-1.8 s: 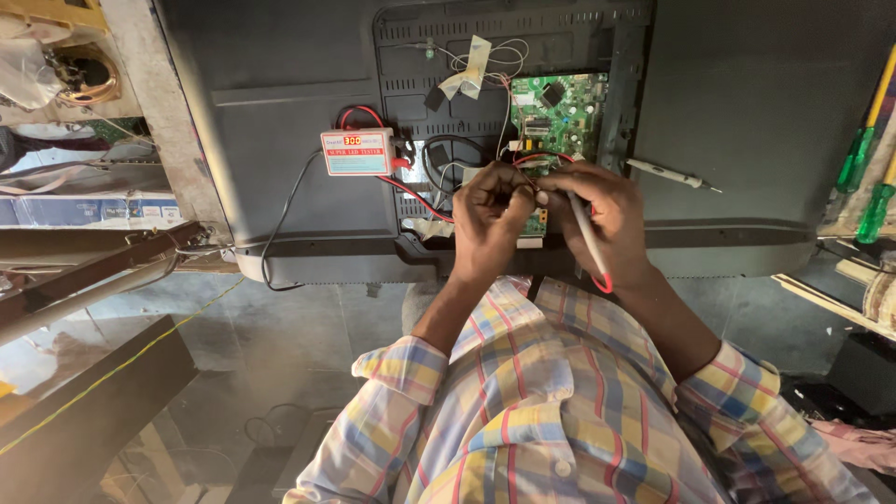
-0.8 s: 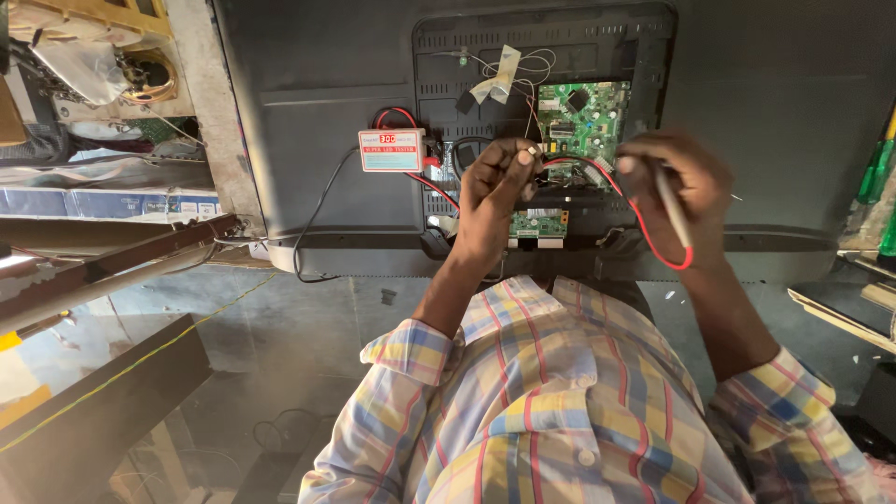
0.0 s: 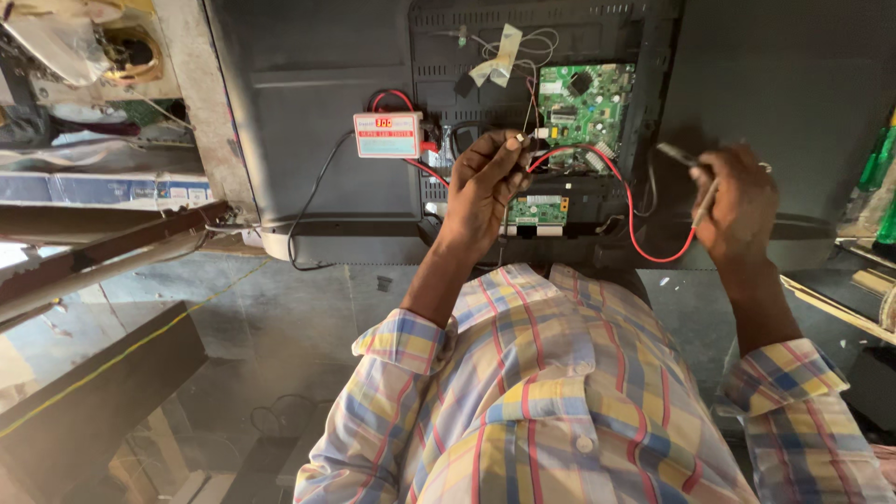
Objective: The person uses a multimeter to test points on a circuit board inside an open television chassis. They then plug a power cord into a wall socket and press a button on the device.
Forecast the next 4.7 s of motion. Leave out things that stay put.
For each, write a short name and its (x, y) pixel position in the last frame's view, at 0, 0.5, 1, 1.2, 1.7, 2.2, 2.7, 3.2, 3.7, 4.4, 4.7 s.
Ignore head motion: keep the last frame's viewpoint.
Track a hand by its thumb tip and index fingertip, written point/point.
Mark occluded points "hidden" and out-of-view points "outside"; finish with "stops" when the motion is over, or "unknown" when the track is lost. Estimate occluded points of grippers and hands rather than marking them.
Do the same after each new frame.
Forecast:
grey test probe with red tip and lead: (708, 193) (665, 173) (544, 129) (529, 118) (523, 124) (562, 141) (559, 140) (556, 140) (555, 139) (542, 137) (521, 135)
grey test probe with black tip and lead: (686, 160) (650, 167) (523, 135) (512, 124) (508, 130) (537, 125) (538, 123) (535, 123) (535, 121) (523, 114) (507, 114)
small white connector with thin wires: (519, 137) (481, 148) (502, 116) (500, 124) (491, 129) (492, 118) stops
left hand: (512, 142)/(522, 143) (476, 146)/(482, 148) (495, 112)/(490, 110) (492, 124)/(492, 118) (482, 132)/(485, 131) (485, 118)/(479, 119) (482, 114)/(473, 119) (483, 115)/(473, 118) (483, 115)/(474, 119) (484, 118)/(472, 108) (492, 127)/(486, 100)
right hand: (699, 173)/(707, 172) (636, 159)/(637, 150) (513, 133)/(501, 120) (512, 140)/(503, 120) (493, 136)/(497, 125) (511, 124)/(514, 111) (512, 123)/(512, 112) (509, 123)/(509, 115) (507, 121)/(508, 111) (503, 117)/(503, 111) (494, 115)/(496, 109)

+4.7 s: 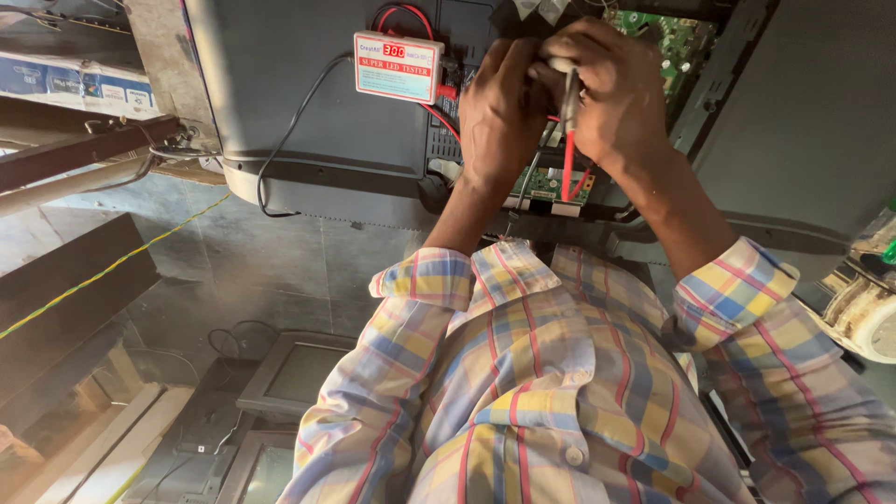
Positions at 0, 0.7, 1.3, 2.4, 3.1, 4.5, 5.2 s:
grey test probe with red tip and lead: (571, 98) (632, 80) (584, 113) (577, 108) (560, 105) (575, 108) (584, 114)
grey test probe with black tip and lead: (560, 66) (483, 53) (492, 31) (492, 29) (501, 27) (506, 30) (497, 40)
left hand: (533, 78)/(533, 41) (518, 57)/(514, 57) (526, 45)/(517, 40) (525, 44)/(517, 40) (529, 39)/(514, 43) (527, 46)/(513, 37) (523, 52)/(514, 50)
right hand: (542, 64)/(548, 57) (583, 74)/(587, 49) (554, 89)/(553, 75) (548, 86)/(545, 71) (538, 85)/(536, 68) (546, 94)/(546, 74) (557, 95)/(549, 84)

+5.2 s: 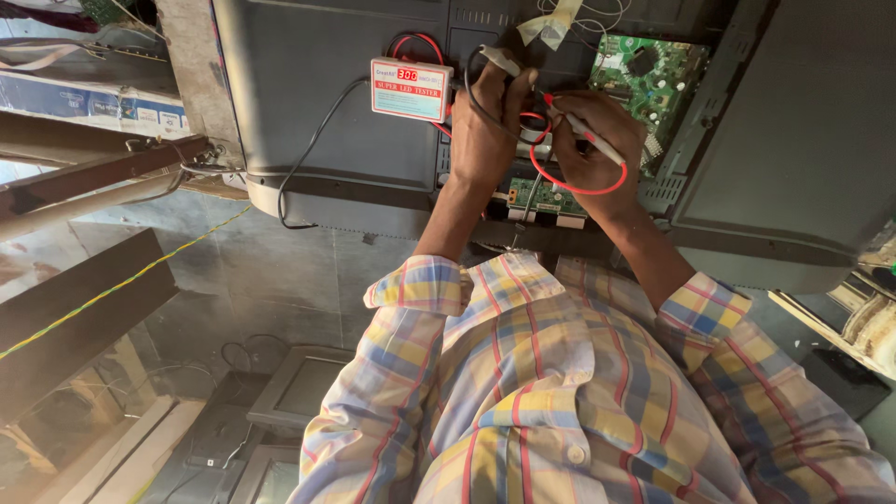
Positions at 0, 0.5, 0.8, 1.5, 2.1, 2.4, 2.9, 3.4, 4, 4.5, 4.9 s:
grey test probe with red tip and lead: (585, 130) (585, 130) (583, 127) (589, 126) (605, 108) (596, 125) (646, 189) (682, 129) (637, 112) (575, 119) (576, 108)
grey test probe with black tip and lead: (504, 63) (497, 63) (495, 63) (486, 64) (467, 94) (464, 120) (493, 169) (534, 147) (480, 127) (427, 142) (413, 151)
small white connector with thin wires: hidden hidden hidden (534, 86) (559, 106) (551, 128) (603, 180) (647, 128) (584, 121) (525, 121) (519, 117)
left hand: (528, 74)/(520, 72) (527, 73)/(519, 68) (527, 73)/(517, 76) (523, 72)/(510, 81) (506, 92)/(526, 104) (506, 116)/(520, 123) (528, 169)/(534, 175) (588, 142)/(582, 130) (515, 110)/(535, 113) (453, 121)/(473, 118) (443, 134)/(461, 124)
right hand: (560, 113)/(552, 102) (556, 112)/(552, 99) (557, 111)/(553, 98) (560, 110)/(554, 98) (556, 115)/(574, 90) (556, 129)/(568, 108) (610, 190)/(622, 177) (641, 130)/(663, 116) (582, 124)/(606, 105) (530, 123)/(546, 113) (525, 119)/(550, 112)

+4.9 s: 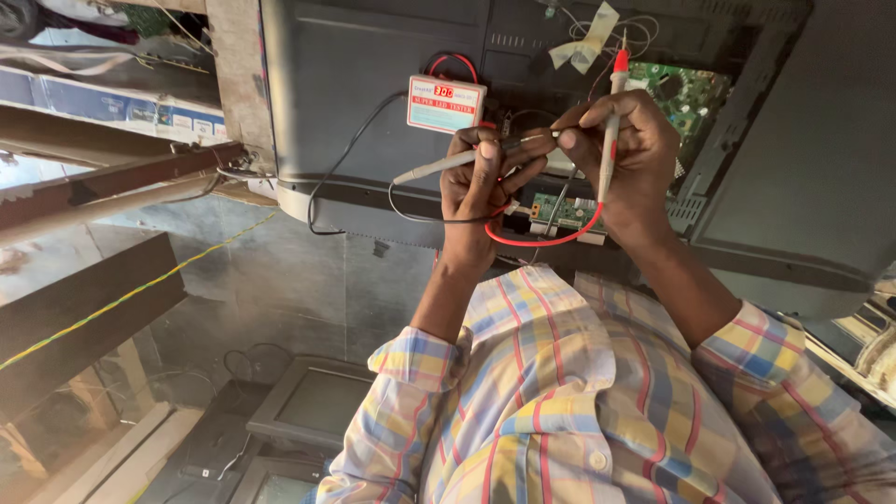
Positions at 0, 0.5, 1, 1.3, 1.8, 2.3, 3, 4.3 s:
grey test probe with red tip and lead: (612, 126) (621, 127) (614, 134) (616, 129) (612, 131) (613, 130) (610, 132) (568, 78)
grey test probe with black tip and lead: (454, 161) (454, 165) (453, 166) (453, 169) (454, 171) (454, 172) (453, 173) (517, 125)
small white connector with thin wires: (556, 133) (558, 133) (553, 138) (553, 135) (552, 136) (553, 136) (551, 139) (547, 96)
left hand: (485, 146)/(499, 138) (490, 147)/(501, 133) (491, 148)/(502, 134) (495, 149)/(506, 136) (498, 151)/(506, 134) (500, 152)/(507, 138) (499, 155)/(505, 136) (535, 115)/(533, 103)
right hand: (562, 135)/(586, 129) (564, 141)/(593, 123) (560, 143)/(591, 123) (562, 140)/(591, 121) (560, 140)/(589, 122) (562, 140)/(591, 122) (558, 143)/(587, 125) (547, 101)/(558, 91)

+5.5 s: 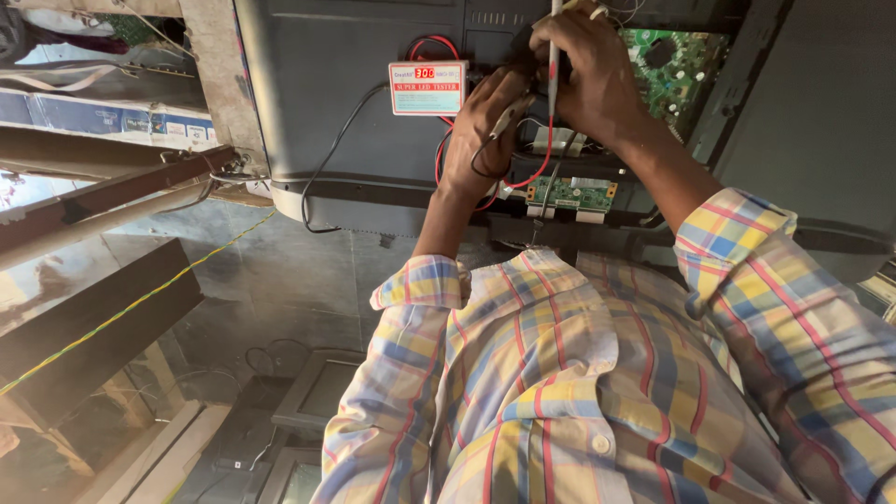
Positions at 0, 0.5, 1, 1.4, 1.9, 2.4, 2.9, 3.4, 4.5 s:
grey test probe with red tip and lead: (553, 59) (551, 53) (605, 93) (592, 101) (585, 104) (587, 106) (562, 95) (573, 97) (574, 108)
grey test probe with black tip and lead: (510, 115) (506, 107) (502, 97) (504, 101) (503, 101) (505, 101) (505, 106) (508, 110) (520, 110)
left hand: (520, 111)/(528, 99) (514, 105)/(530, 91) (514, 93)/(525, 83) (515, 96)/(523, 71) (516, 98)/(524, 81) (513, 100)/(524, 78) (512, 103)/(526, 83) (520, 107)/(530, 89) (523, 105)/(531, 71)
right hand: (546, 70)/(545, 58) (543, 65)/(541, 50) (575, 88)/(573, 51) (561, 91)/(559, 79) (558, 92)/(553, 80) (558, 93)/(553, 81) (539, 97)/(547, 82) (546, 90)/(547, 72) (547, 98)/(546, 78)

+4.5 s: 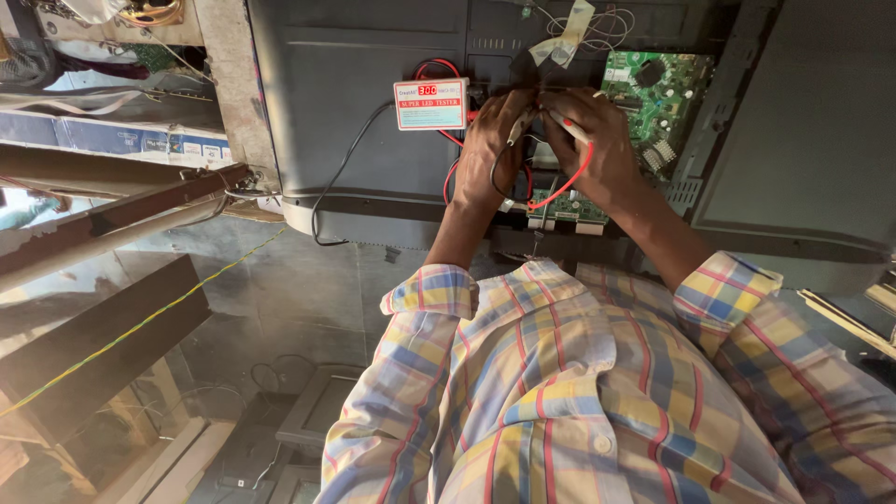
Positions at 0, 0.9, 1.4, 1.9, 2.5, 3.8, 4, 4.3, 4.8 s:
grey test probe with red tip and lead: (568, 125) (568, 135) (588, 128) (570, 101) (610, 111) (622, 117) (621, 121) (597, 117) (572, 100)
grey test probe with black tip and lead: (518, 127) (517, 126) (514, 122) (472, 115) (462, 133) (458, 147) (459, 148) (458, 145) (461, 114)
small white connector with thin wires: hidden hidden (539, 107) (534, 102) (557, 115) (560, 123) (560, 124) (549, 126) (529, 108)
left hand: (520, 122)/(528, 91) (519, 124)/(525, 84) (521, 118)/(530, 99) (513, 101)/(518, 97) (497, 120)/(516, 116) (503, 132)/(510, 124) (505, 133)/(513, 125) (505, 130)/(511, 120) (507, 109)/(508, 94)
right hand: (543, 116)/(541, 98) (547, 121)/(543, 102) (556, 111)/(553, 101) (534, 112)/(543, 91) (561, 119)/(579, 101) (565, 128)/(607, 111) (565, 136)/(605, 111) (547, 133)/(581, 109) (527, 109)/(553, 88)

